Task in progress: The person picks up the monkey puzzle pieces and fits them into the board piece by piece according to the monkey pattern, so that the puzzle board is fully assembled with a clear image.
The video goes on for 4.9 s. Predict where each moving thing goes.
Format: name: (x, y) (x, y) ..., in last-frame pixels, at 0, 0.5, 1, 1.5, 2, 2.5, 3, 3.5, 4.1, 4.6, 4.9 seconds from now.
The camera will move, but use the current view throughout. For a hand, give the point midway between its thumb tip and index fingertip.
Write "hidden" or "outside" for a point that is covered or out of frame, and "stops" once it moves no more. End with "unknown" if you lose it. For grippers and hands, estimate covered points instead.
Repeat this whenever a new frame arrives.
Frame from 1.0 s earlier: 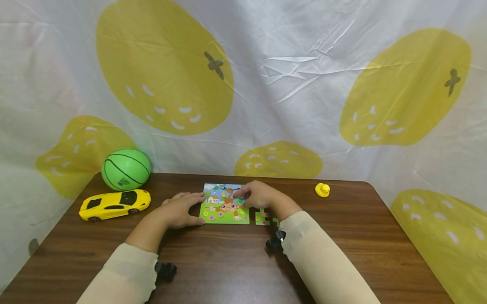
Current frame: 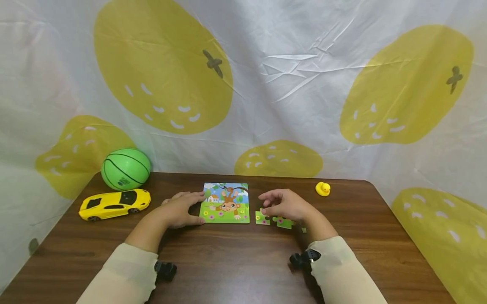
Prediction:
green corner puzzle piece with flowers: (263, 218) (262, 218) (262, 217) (252, 211) (217, 207) (209, 210) (208, 213) stops
right hand: (263, 203) (263, 212) (264, 214) (256, 207) (225, 203) (216, 206) (215, 209) (214, 207) (217, 204) (247, 197) (273, 198)

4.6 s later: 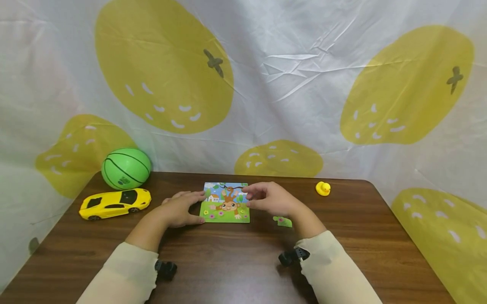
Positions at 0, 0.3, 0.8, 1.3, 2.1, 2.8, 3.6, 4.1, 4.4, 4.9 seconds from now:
green edge puzzle piece with pink flower: (284, 221) (284, 221) (284, 221) (284, 220) (284, 216) (247, 208) (225, 208) (224, 212) stops
right hand: (247, 196) (273, 197) (285, 208) (285, 215) (284, 212) (251, 201) (228, 203) (228, 206) stops

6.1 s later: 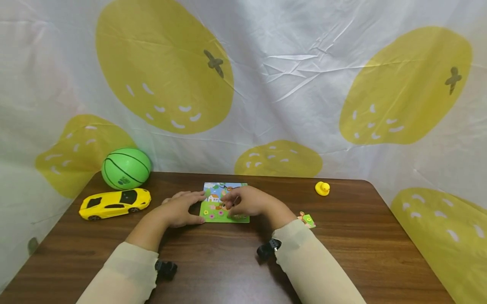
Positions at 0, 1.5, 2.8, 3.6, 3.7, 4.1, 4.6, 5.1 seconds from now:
green corner puzzle piece with monkey hand: (307, 220) (306, 220) (269, 201) (241, 201) (239, 203) (240, 209) stops
right hand: (229, 204) (303, 213) (270, 199) (242, 197) (242, 199) (241, 205) stops

